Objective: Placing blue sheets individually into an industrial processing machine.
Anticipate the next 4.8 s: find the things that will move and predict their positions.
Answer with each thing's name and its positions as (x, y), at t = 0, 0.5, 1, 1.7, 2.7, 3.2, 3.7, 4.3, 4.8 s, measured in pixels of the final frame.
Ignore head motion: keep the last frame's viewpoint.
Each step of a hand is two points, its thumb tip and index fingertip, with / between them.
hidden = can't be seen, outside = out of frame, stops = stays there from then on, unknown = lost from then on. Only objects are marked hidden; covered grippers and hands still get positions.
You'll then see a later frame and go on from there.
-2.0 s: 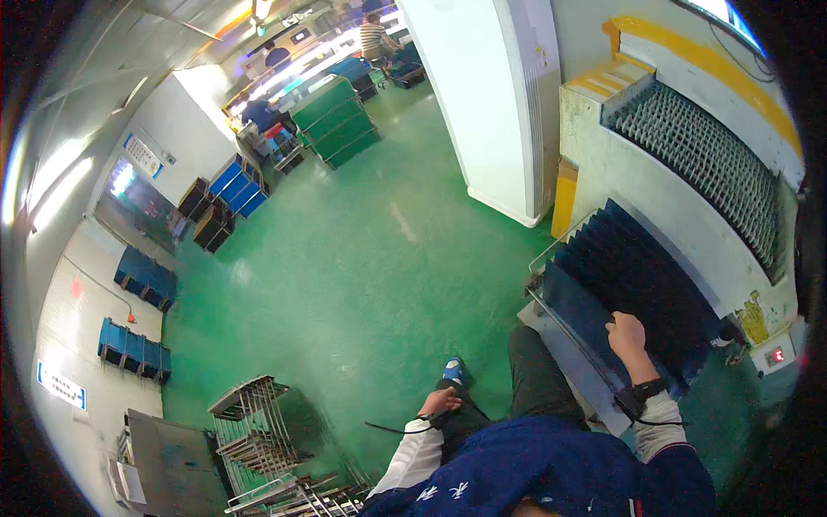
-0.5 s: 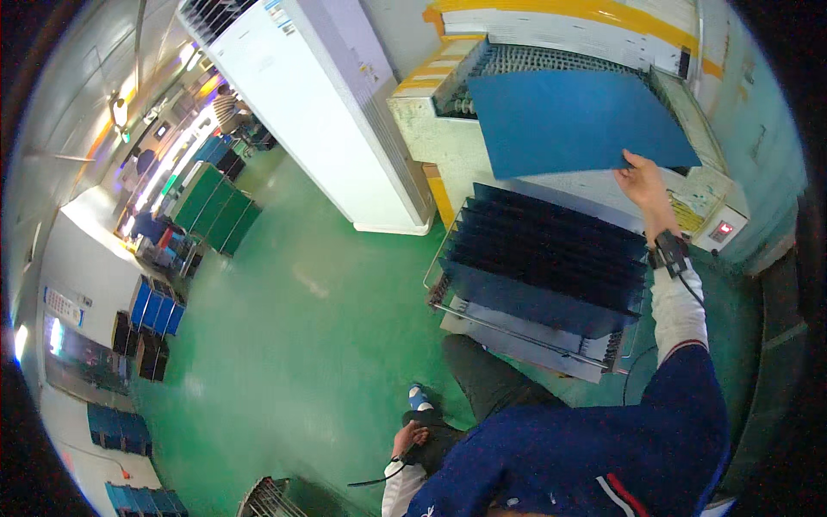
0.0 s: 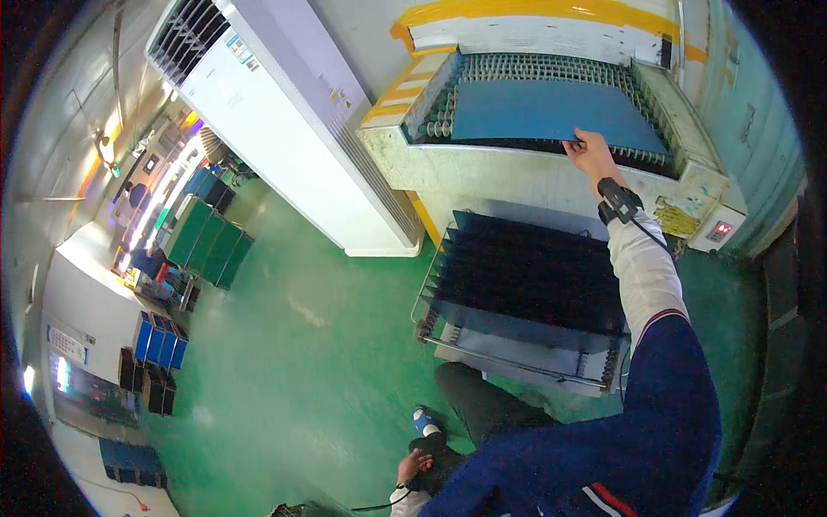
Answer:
blue sheet: (553, 112) (534, 97) stops
blue sheet: (523, 328) (523, 328) (523, 328) (523, 328) (495, 321) stops
right hand: (575, 130)/(575, 129) (565, 117)/(558, 122) (534, 195)/(529, 201) (522, 331)/(520, 313) (528, 323)/(531, 312) (527, 323)/(534, 316) stops

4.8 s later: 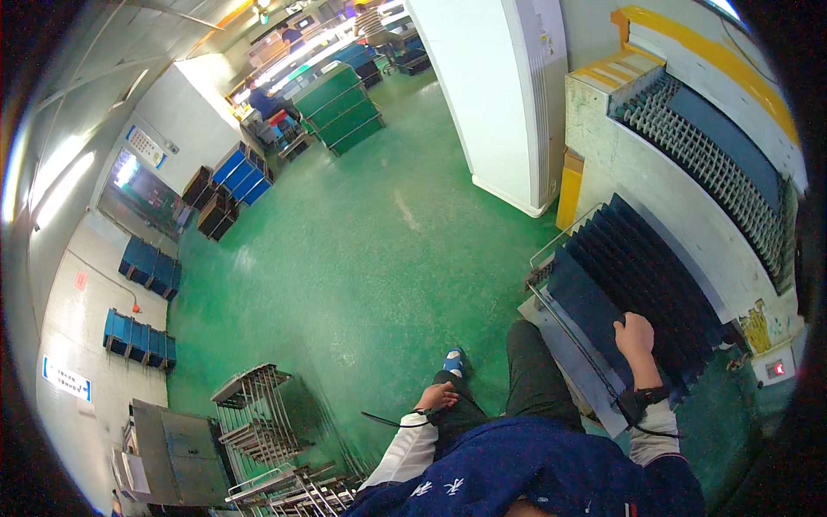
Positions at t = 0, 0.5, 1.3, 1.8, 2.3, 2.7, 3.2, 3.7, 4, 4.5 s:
blue sheet: (591, 309) (591, 309) (591, 308) (591, 309) (591, 309) (591, 308) (591, 308) (590, 308) (593, 310) (614, 314)
right hand: (619, 325)/(628, 324) (619, 324)/(628, 324) (620, 326)/(630, 320) (620, 326)/(629, 320) (620, 324)/(628, 323) (620, 324)/(628, 323) (620, 324)/(628, 322) (620, 324)/(628, 316) (621, 323)/(630, 314) (678, 285)/(680, 293)

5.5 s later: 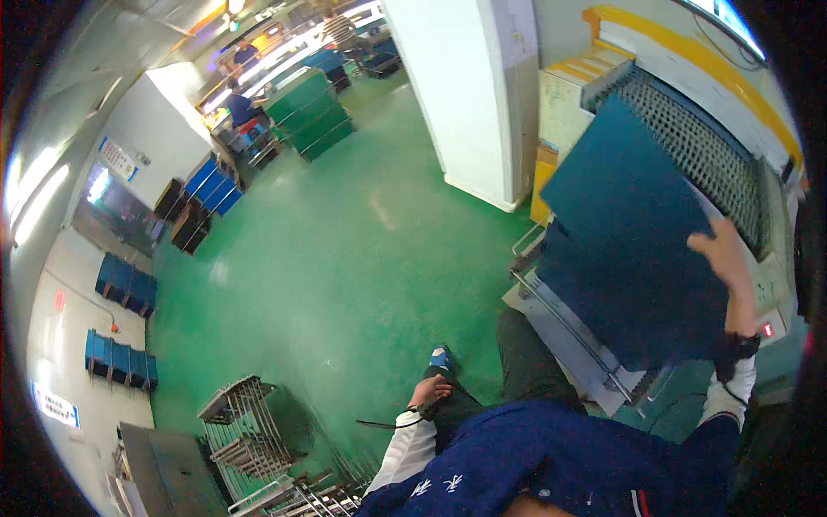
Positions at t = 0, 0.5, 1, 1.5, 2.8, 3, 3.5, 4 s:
blue sheet: (633, 239) (697, 158) (694, 144) (700, 123) stops
right hand: (696, 240)/(699, 214) (729, 210)/(730, 212) (700, 166)/(696, 167) (687, 154)/(679, 161) (723, 190)/(733, 188) (722, 185)/(732, 185) (642, 260)/(640, 249) (610, 292)/(616, 281)

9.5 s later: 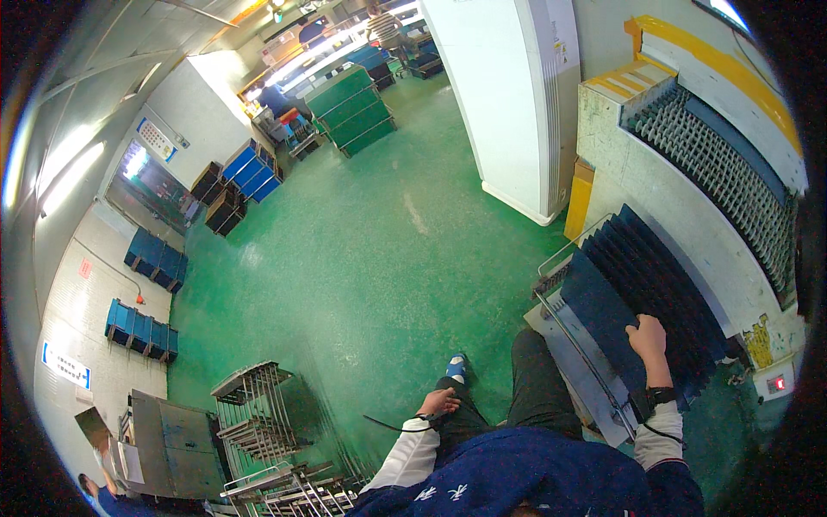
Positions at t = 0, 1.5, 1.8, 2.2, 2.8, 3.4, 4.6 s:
blue sheet: (601, 313) (601, 313) (602, 314) (600, 316) (618, 316) (695, 257) (734, 167)
right hand: (632, 329)/(641, 319) (632, 328)/(641, 319) (631, 329)/(641, 319) (630, 331)/(638, 321) (655, 317)/(667, 301) (751, 278)/(753, 270) (735, 188)/(733, 189)

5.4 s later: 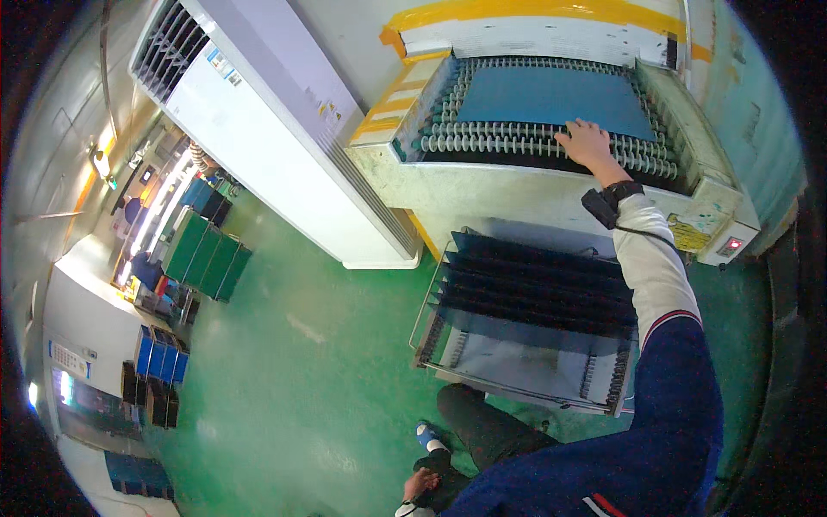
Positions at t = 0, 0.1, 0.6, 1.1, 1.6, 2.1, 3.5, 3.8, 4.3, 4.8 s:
right hand: (563, 138)/(573, 125) (562, 136)/(572, 121) (543, 156)/(546, 140) (537, 345)/(531, 327) (531, 344)/(527, 326) (537, 331)/(540, 316) stops

